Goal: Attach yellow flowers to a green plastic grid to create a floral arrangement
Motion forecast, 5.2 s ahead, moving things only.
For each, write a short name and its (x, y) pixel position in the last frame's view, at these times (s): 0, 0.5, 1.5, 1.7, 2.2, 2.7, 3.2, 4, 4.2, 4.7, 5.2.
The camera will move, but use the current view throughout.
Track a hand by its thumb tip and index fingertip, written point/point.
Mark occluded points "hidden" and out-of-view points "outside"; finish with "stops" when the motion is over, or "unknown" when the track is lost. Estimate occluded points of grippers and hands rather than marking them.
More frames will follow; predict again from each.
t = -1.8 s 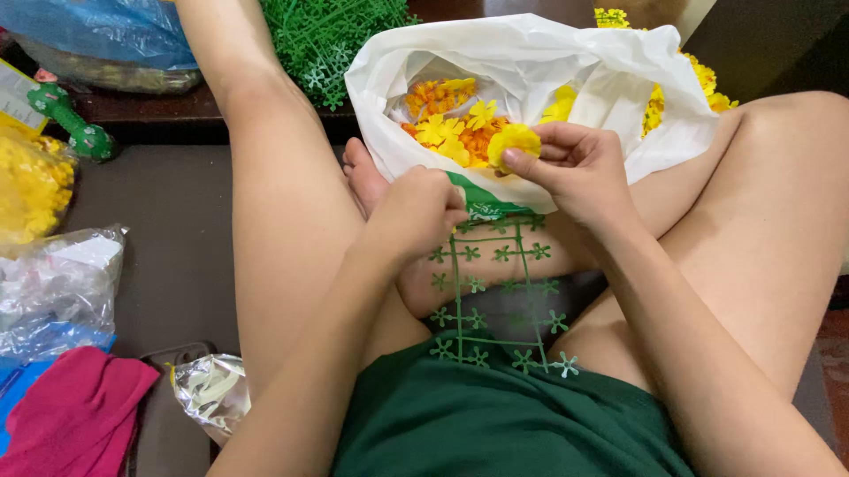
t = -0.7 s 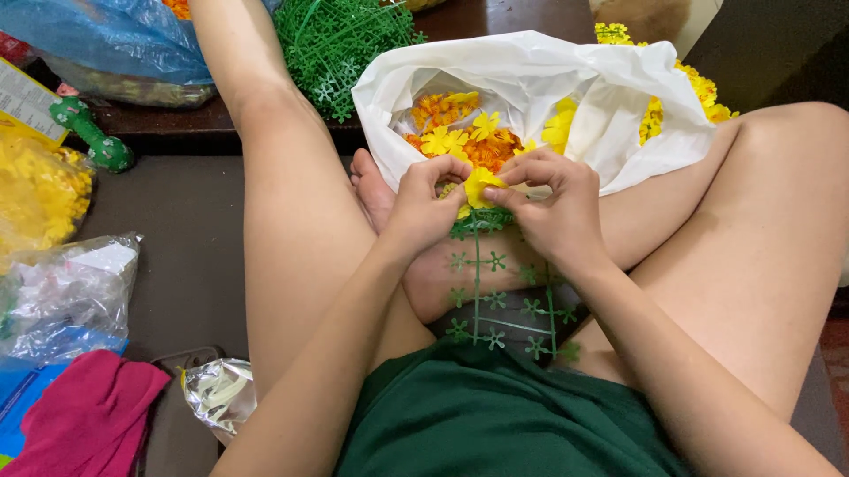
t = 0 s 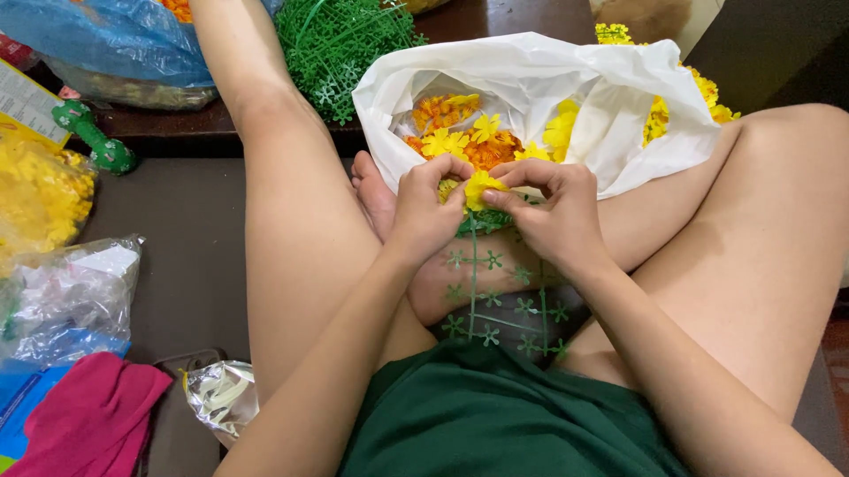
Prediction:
green plastic grid: (505, 281) (508, 281) (492, 293) (493, 290) stops
yellow artificial flower: (483, 189) (484, 192) (458, 225) (462, 225) stops
yellow artificial flower: hidden hidden hidden hidden hidden hidden hidden hidden (489, 153) (499, 140) (500, 140)
left hand: (463, 185)/(473, 175) (469, 194)/(483, 179) (465, 185)/(476, 178) (464, 190)/(455, 206) (409, 150)/(425, 149) (403, 169)/(416, 166) (480, 170)/(482, 171) (472, 139)/(479, 134) (465, 149)/(486, 123) (498, 143)/(500, 147) (498, 137)/(501, 134)
right hand: (483, 195)/(490, 186) (488, 196)/(496, 190) (459, 228)/(461, 213) (494, 184)/(498, 180) (508, 176)/(488, 169) (508, 170)/(501, 154) (515, 155)/(509, 141) (478, 163)/(487, 168) (488, 155)/(495, 163) (495, 147)/(502, 154) (500, 140)/(512, 146)

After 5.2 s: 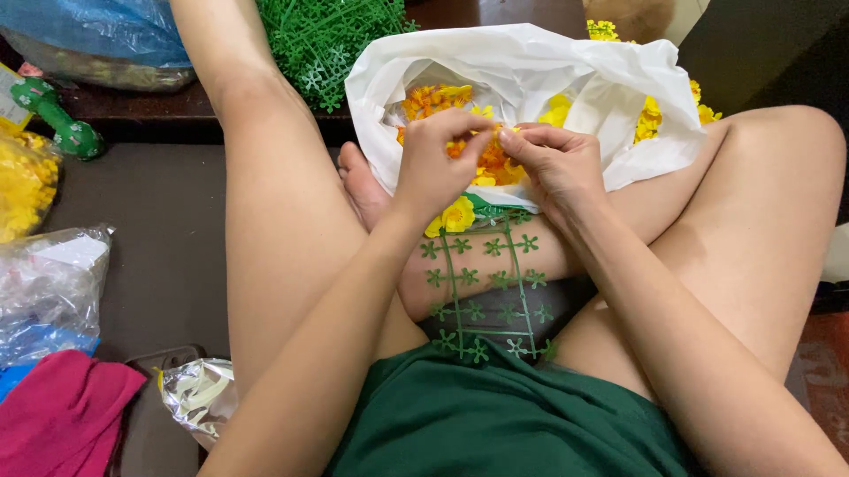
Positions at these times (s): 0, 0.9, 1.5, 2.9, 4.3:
left hand: (495, 131)/(498, 128) (479, 112)/(481, 115) (468, 141)/(489, 100) (487, 134)/(496, 128) (496, 114)/(500, 109)

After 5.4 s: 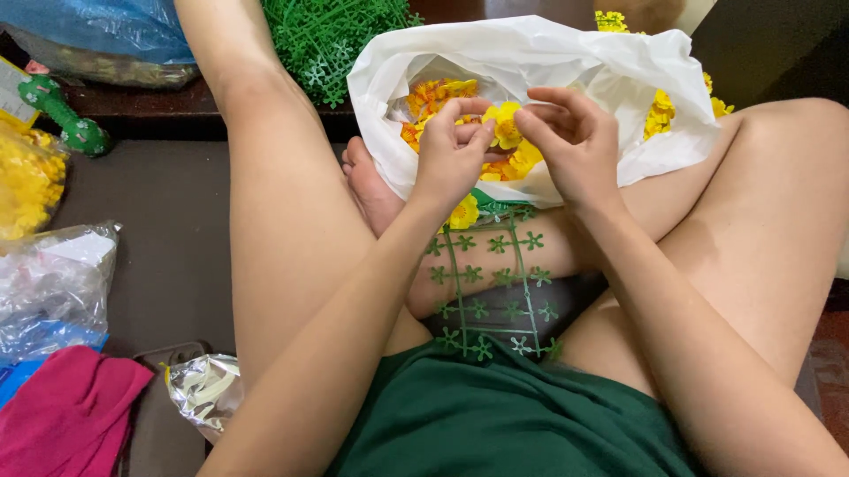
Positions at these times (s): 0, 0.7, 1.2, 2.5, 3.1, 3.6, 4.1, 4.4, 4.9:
yellow artificial flower: (504, 125) (523, 130) (533, 104) (538, 117) (508, 129) stops
yellow petal layer: hidden (451, 127) (487, 121) (506, 137) (479, 117) (501, 108) hidden hidden hidden
left hand: (493, 121)/(492, 107) (443, 144)/(435, 126) (479, 119)/(478, 117) (503, 144)/(515, 133) (472, 107)/(467, 105) (495, 108)/(493, 102) (498, 114)/(500, 105) (499, 120)/(504, 117) (491, 108)/(498, 109)
right hand: (515, 114)/(528, 92) (507, 131)/(518, 117) (505, 125)/(533, 91) (516, 139)/(532, 110) (490, 142)/(501, 113) (496, 142)/(508, 121) (498, 135)/(516, 116) (501, 133)/(515, 130) (487, 143)/(503, 109)

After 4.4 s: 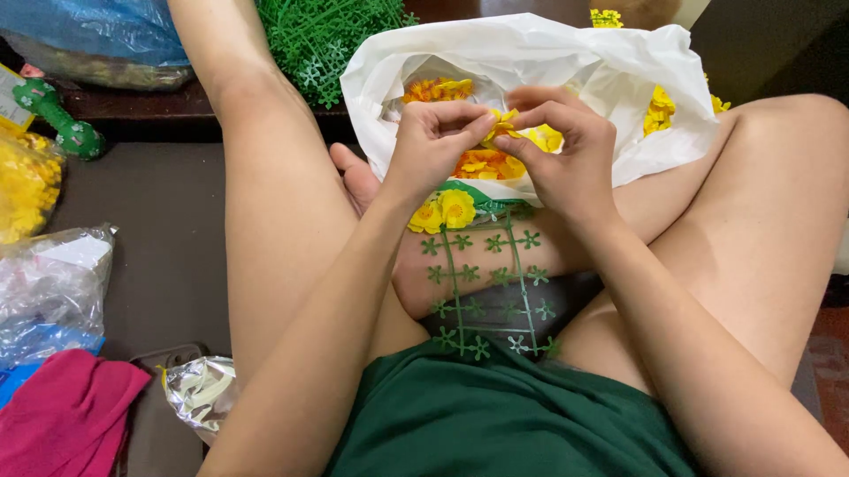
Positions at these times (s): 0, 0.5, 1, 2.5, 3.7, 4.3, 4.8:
green plastic grid: (486, 277) (486, 277) (483, 277) (458, 259) (457, 268) (468, 269) (468, 269)
yellow artificial flower: (501, 126) (503, 124) (478, 163) (447, 199) (422, 225) stops
left hand: (494, 119)/(499, 117) (486, 108)/(492, 109) (431, 252)/(422, 234) (440, 188)/(438, 172) (401, 137)/(410, 135) (406, 125)/(430, 109) (451, 159)/(447, 145)
right hand: (496, 133)/(509, 129) (482, 143)/(498, 109) (470, 177)/(476, 155) (445, 201)/(448, 196) (421, 233)/(417, 207) (498, 141)/(490, 139) (490, 141)/(495, 133)

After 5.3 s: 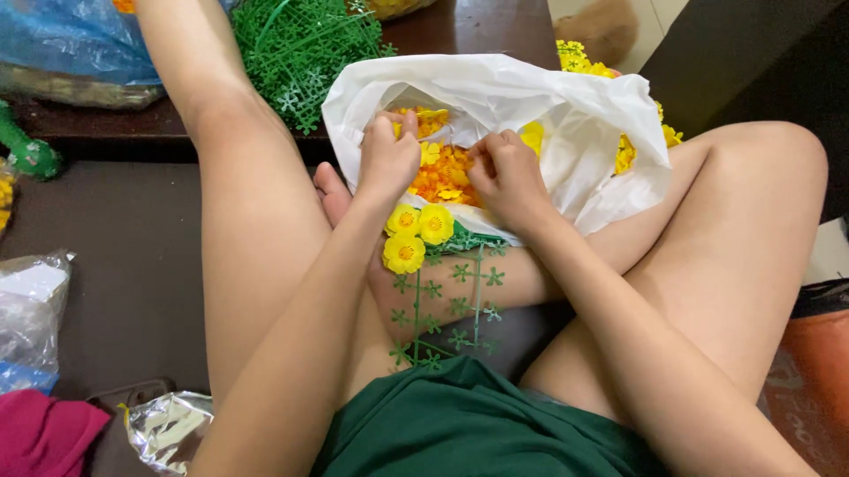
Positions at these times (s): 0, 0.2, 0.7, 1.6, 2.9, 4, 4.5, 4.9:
yellow artificial flower: hidden hidden hidden (461, 157) (479, 163) (468, 165) (474, 151) (479, 152)
left hand: (407, 111)/(404, 121) (414, 100)/(413, 121) (424, 125)/(428, 130) (444, 147)/(447, 147) (387, 151)/(419, 126) (444, 140)/(449, 137) (469, 138)/(472, 128) (471, 145)/(479, 141)

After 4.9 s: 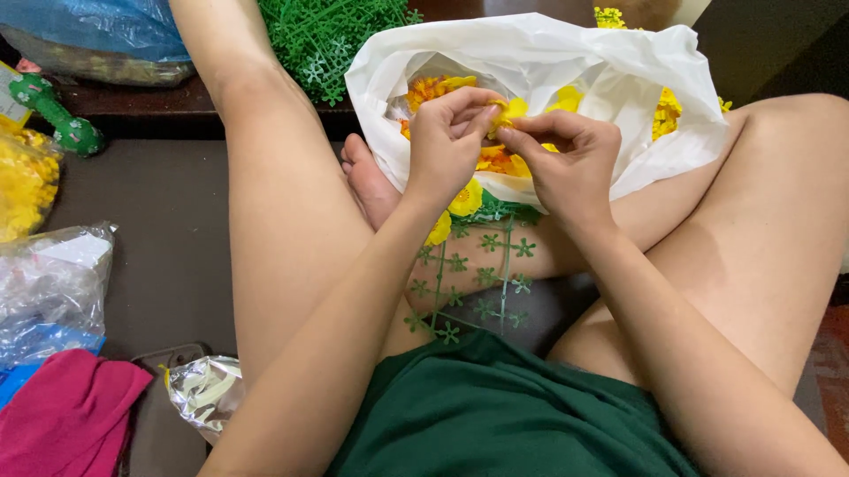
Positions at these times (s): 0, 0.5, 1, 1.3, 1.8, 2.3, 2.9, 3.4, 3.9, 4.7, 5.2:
yellow artificial flower: (505, 117) (505, 122) (508, 120) (512, 121) (519, 129) (525, 125) (505, 134) (501, 133) (506, 132) (512, 129) (495, 139)
yellow petal layer: hidden hidden hidden hidden hidden hidden hidden (482, 105) (504, 113) hidden hidden
left hand: (497, 110)/(505, 105) (494, 112)/(506, 109) (495, 116)/(503, 111) (499, 117)/(505, 113) (494, 153)/(486, 128) (448, 122)/(448, 109) (468, 133)/(453, 126) (481, 88)/(483, 94) (499, 116)/(498, 104) (480, 99)/(489, 95) (482, 140)/(487, 115)
right hand: (501, 127)/(508, 127) (499, 129)/(512, 124) (500, 132)/(516, 123) (503, 130)/(523, 123) (506, 128)/(511, 119) (519, 127)/(523, 120) (494, 143)/(511, 121) (504, 133)/(512, 121) (503, 130)/(512, 123) (489, 145)/(499, 114) (466, 165)/(474, 160)

